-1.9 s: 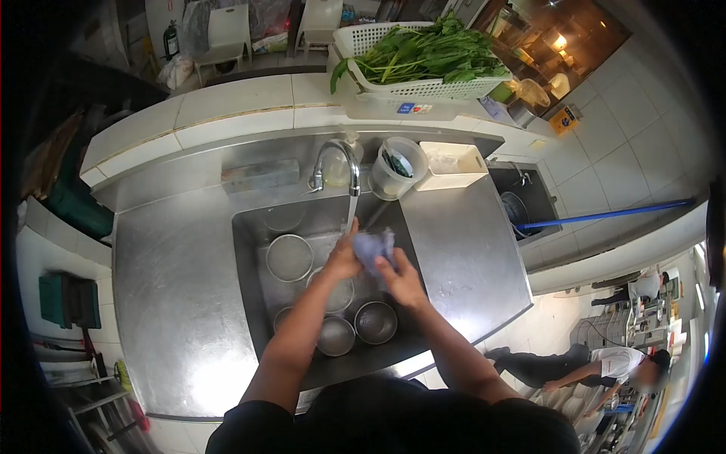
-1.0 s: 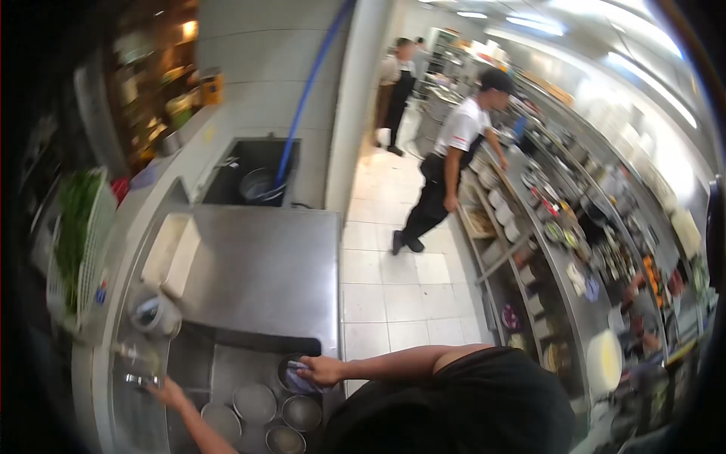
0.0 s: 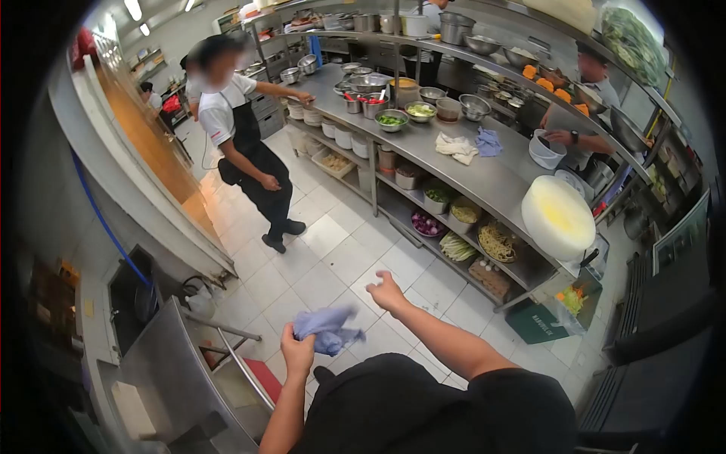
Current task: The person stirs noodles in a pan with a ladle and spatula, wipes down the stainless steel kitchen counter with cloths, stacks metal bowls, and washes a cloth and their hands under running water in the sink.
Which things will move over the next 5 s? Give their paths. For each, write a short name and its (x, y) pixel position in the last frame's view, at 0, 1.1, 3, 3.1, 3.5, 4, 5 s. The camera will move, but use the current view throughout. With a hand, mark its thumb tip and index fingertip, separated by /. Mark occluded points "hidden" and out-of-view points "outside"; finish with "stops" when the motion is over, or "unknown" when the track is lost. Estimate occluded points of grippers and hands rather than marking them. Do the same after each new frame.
light blue cloth: (327, 329) (495, 172) stops
left hand: (313, 331)/(307, 323) (372, 261)/(368, 259) unknown
right hand: (364, 283)/(372, 269) (449, 350)/(446, 354) unknown

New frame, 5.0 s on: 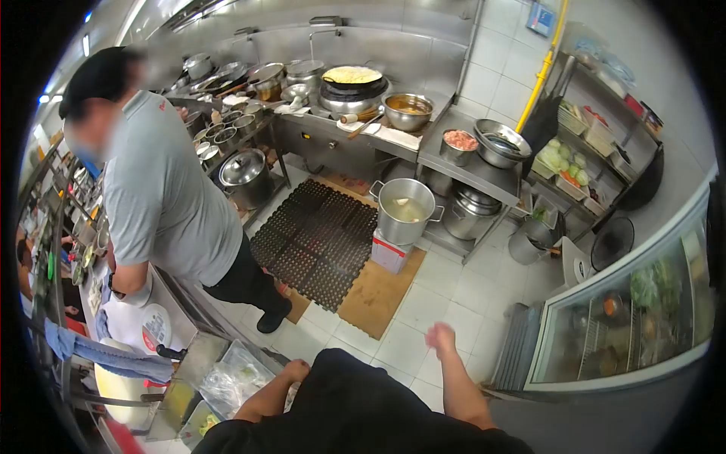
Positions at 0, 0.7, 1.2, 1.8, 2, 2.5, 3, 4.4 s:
long steel ladle with wooden handle: (369, 121) (369, 121) (369, 121) (375, 106) (377, 84) (386, 86) (357, 75) (350, 64)
left hand: (309, 366)/(307, 367) (286, 264)/(285, 267) (283, 223)/(281, 228) (290, 159)/(288, 164) (286, 161)/(285, 165) (263, 150)/(263, 156) (263, 156)/(263, 161) (275, 148)/(274, 152)
right hand: (433, 325)/(431, 326) (356, 171)/(355, 175) (357, 119)/(359, 131) (357, 108)/(362, 109) (359, 89)/(363, 90) (367, 82)/(370, 83) (343, 69)/(344, 70) (343, 60)/(347, 61)

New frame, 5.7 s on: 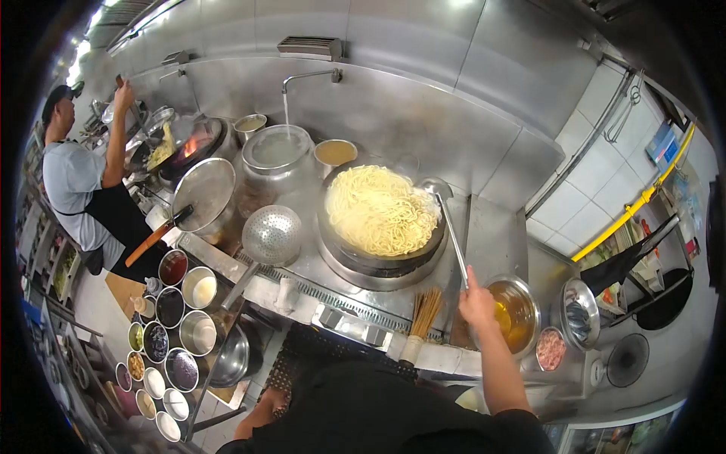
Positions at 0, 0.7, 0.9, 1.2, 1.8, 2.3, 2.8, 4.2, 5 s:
long steel ladle with wooden handle: (454, 238) (394, 239) (399, 243) (411, 219) (370, 218) (405, 260) (450, 265) (409, 230) (397, 241)
left hand: (286, 392)/(285, 389) (288, 394)/(286, 393) (283, 403)/(281, 399) (286, 384)/(285, 385) (285, 413)/(283, 413) (293, 372)/(291, 371) (291, 383)/(293, 376) (286, 385)/(285, 383) (289, 398)/(286, 405)
right hand: (465, 291)/(471, 265) (399, 250)/(393, 250) (401, 278)/(397, 265) (416, 269)/(417, 244) (387, 262)/(391, 235) (457, 308)/(445, 282) (484, 315)/(482, 290) (411, 279)/(411, 270) (423, 289)/(423, 267)

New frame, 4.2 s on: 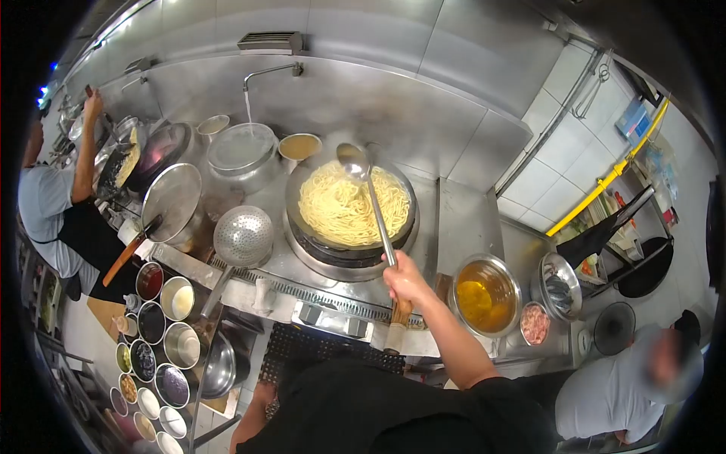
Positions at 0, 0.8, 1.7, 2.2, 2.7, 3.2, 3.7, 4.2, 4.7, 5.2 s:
long steel ladle with wooden handle: (379, 218) (368, 229) (371, 223) (373, 230) (361, 233) (358, 228) (375, 246) (432, 291) (433, 322) (424, 341)
left hand: (276, 387)/(274, 386) (281, 400)/(279, 408) (276, 399)/(274, 397) (275, 392)/(272, 392) (276, 384)/(277, 384) (275, 404)/(273, 402) (271, 394)/(270, 394) (263, 390)/(263, 392) outside outside
right hand: (386, 267)/(384, 258) (399, 276)/(397, 254) (371, 235)/(365, 231) (379, 257)/(370, 248) (382, 276)/(378, 264) (378, 271)/(376, 249) (398, 298)/(400, 274) (414, 335)/(417, 332) (418, 344)/(418, 344) (409, 357)/(406, 360)

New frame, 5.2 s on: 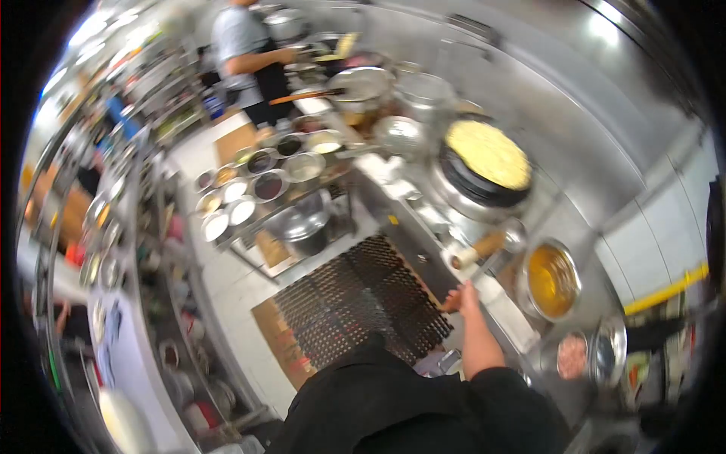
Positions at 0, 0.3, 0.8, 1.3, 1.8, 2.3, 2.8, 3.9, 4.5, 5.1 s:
long steel ladle with wooden handle: (485, 266) (464, 306) hidden hidden hidden hidden hidden hidden hidden hidden
left hand: (297, 414)/(295, 419) outside outside outside unknown
right hand: (465, 277)/(460, 283) (378, 317)/(381, 310) (257, 440)/(255, 436) unknown

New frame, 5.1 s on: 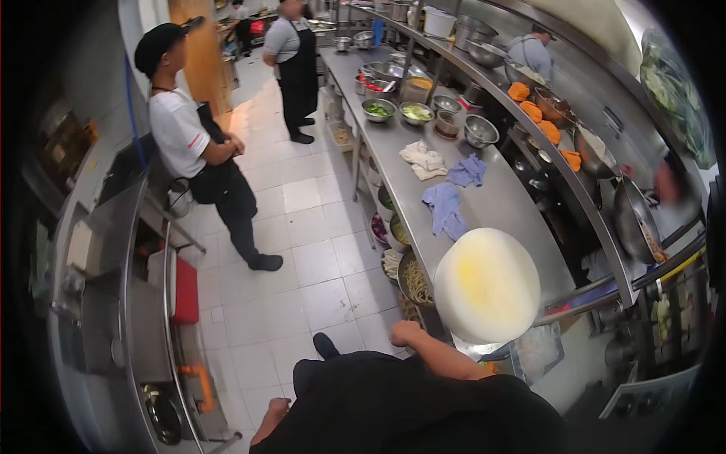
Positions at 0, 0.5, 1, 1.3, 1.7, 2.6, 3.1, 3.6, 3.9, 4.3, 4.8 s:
light blue cloth: (444, 209) (444, 209) (436, 197) (437, 195) (434, 192) (432, 189) (431, 187) (431, 187) (431, 187) (431, 187) hidden
small steel bowl with yellow residue: (446, 104) (446, 104) (446, 104) (446, 104) (446, 104) (447, 104) (456, 84) (332, 161) (258, 211) (174, 295) (92, 331)
left hand: (289, 395)/(288, 397) (273, 295)/(274, 294) (289, 254)/(283, 258) (316, 209)/(309, 213) (326, 169)/(326, 171) (290, 178)/(291, 181) (291, 181)/(291, 183) (274, 190)/(275, 196) (238, 223)/(239, 231) (170, 313)/(174, 314) (92, 336)/(98, 336)
right hand: (396, 336)/(396, 333) (404, 223)/(414, 209) (414, 177)/(430, 170) (415, 176)/(427, 166) (413, 155)/(426, 152) (438, 101)/(437, 102) (448, 87)/(445, 89) (336, 165)/(333, 170) (273, 211)/(276, 219) (330, 303)/(329, 298) (309, 336)/(310, 329)

